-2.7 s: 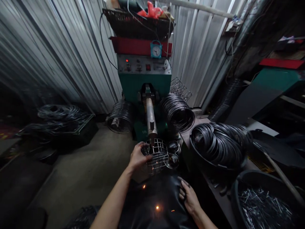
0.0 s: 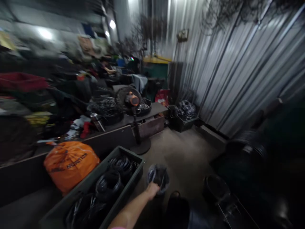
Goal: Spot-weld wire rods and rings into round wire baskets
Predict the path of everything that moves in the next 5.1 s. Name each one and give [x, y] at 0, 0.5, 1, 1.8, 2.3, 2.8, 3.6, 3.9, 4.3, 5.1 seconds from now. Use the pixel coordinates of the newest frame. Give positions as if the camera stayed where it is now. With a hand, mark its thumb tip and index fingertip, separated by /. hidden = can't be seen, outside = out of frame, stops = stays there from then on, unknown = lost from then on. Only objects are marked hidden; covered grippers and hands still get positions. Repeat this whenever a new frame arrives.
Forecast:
round wire basket: [232, 213] [232, 213] outside outside outside outside outside outside outside outside
wire ring: hidden hidden hidden hidden hidden [241, 161] [220, 151] hidden hidden hidden

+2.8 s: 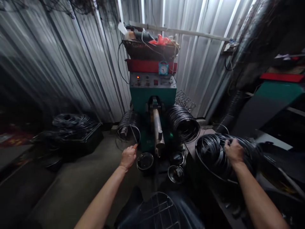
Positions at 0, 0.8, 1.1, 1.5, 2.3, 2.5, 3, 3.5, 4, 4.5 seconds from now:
round wire basket: [160, 212] [160, 212] outside outside outside outside outside outside outside outside
wire ring: [221, 139] [183, 196] outside outside outside outside hidden hidden hidden hidden
wire ring: [129, 137] [96, 150] hidden hidden hidden hidden [113, 201] [154, 210] outside outside
left hand: [133, 151]/[136, 145] [92, 142]/[89, 137] [124, 209]/[127, 202] outside/[135, 213] outside/[134, 219] outside/[135, 220] [94, 208]/[95, 209] [139, 219]/[138, 202] [138, 226]/[138, 212] outside/[136, 219]
right hand: [225, 141]/[227, 141] [197, 175]/[194, 176] [173, 202]/[171, 202] [175, 212]/[171, 203] [175, 220]/[170, 204] [176, 222]/[171, 204] [173, 205]/[170, 193] [173, 206]/[170, 204] [174, 214]/[169, 202] [174, 215]/[169, 203]

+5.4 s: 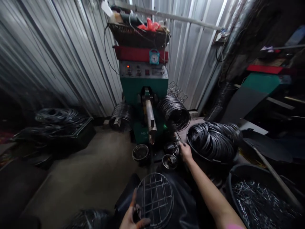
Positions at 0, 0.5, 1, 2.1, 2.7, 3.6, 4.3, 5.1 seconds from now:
wire ring: hidden [182, 124] [191, 125] [154, 201] [153, 201] [153, 201] hidden hidden
right hand: [179, 143]/[177, 142] [186, 129]/[185, 130] [201, 121]/[199, 119] [167, 186]/[164, 179] [168, 191]/[166, 181] [169, 191]/[166, 183] [174, 172]/[174, 167] [178, 172]/[178, 170]

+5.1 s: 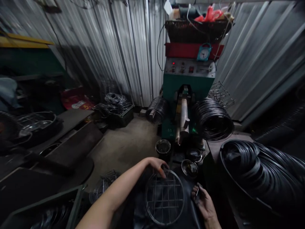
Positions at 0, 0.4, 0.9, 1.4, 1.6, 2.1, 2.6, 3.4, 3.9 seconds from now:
round wire basket: [165, 197] [154, 160] [155, 185] [121, 168] [168, 185] [171, 194] [172, 192] [176, 170] [177, 161]
left hand: [163, 177]/[168, 170] [147, 165]/[146, 145] [141, 198]/[139, 173] [113, 179]/[105, 160] [157, 192]/[159, 170] [160, 199]/[167, 179] [164, 202]/[166, 181] [169, 174]/[171, 157] [170, 164]/[171, 149]
right hand: [199, 186]/[198, 184] [191, 201]/[190, 197] unknown

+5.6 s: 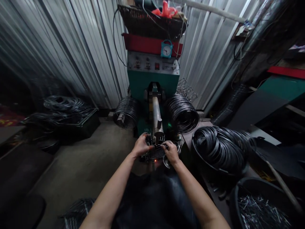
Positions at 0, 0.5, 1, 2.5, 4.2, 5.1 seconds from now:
round wire basket: [155, 147] [157, 147] [153, 146] [157, 176] [154, 155] [154, 148]
left hand: [153, 146]/[151, 135] [153, 145]/[151, 135] [146, 155]/[142, 137] [150, 183]/[153, 167] [153, 153]/[152, 142] [153, 147]/[150, 137]
right hand: [162, 144]/[161, 145] [175, 172]/[174, 167] [185, 171]/[185, 169] [160, 178]/[155, 177] [158, 152]/[156, 146] [182, 173]/[182, 172]

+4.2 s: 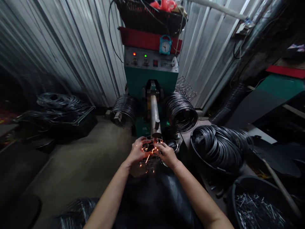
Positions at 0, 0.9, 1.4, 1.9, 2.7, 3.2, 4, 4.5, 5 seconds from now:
round wire basket: [152, 155] [153, 147] [149, 146] [146, 156] [154, 175] [153, 165] [152, 153] [152, 147] [150, 147]
left hand: [152, 152]/[151, 142] [151, 147]/[148, 136] [145, 155]/[136, 143] [140, 164]/[133, 150] [147, 181]/[152, 164] [147, 171]/[150, 156] [151, 154]/[151, 142] [149, 147]/[148, 136] unknown
right hand: [156, 151]/[154, 146] [181, 172]/[181, 170] [174, 180]/[175, 175] [158, 183]/[155, 179] [162, 185]/[153, 174] [157, 170]/[152, 168] [157, 152]/[155, 148] [176, 179]/[177, 175] [182, 169]/[181, 167]

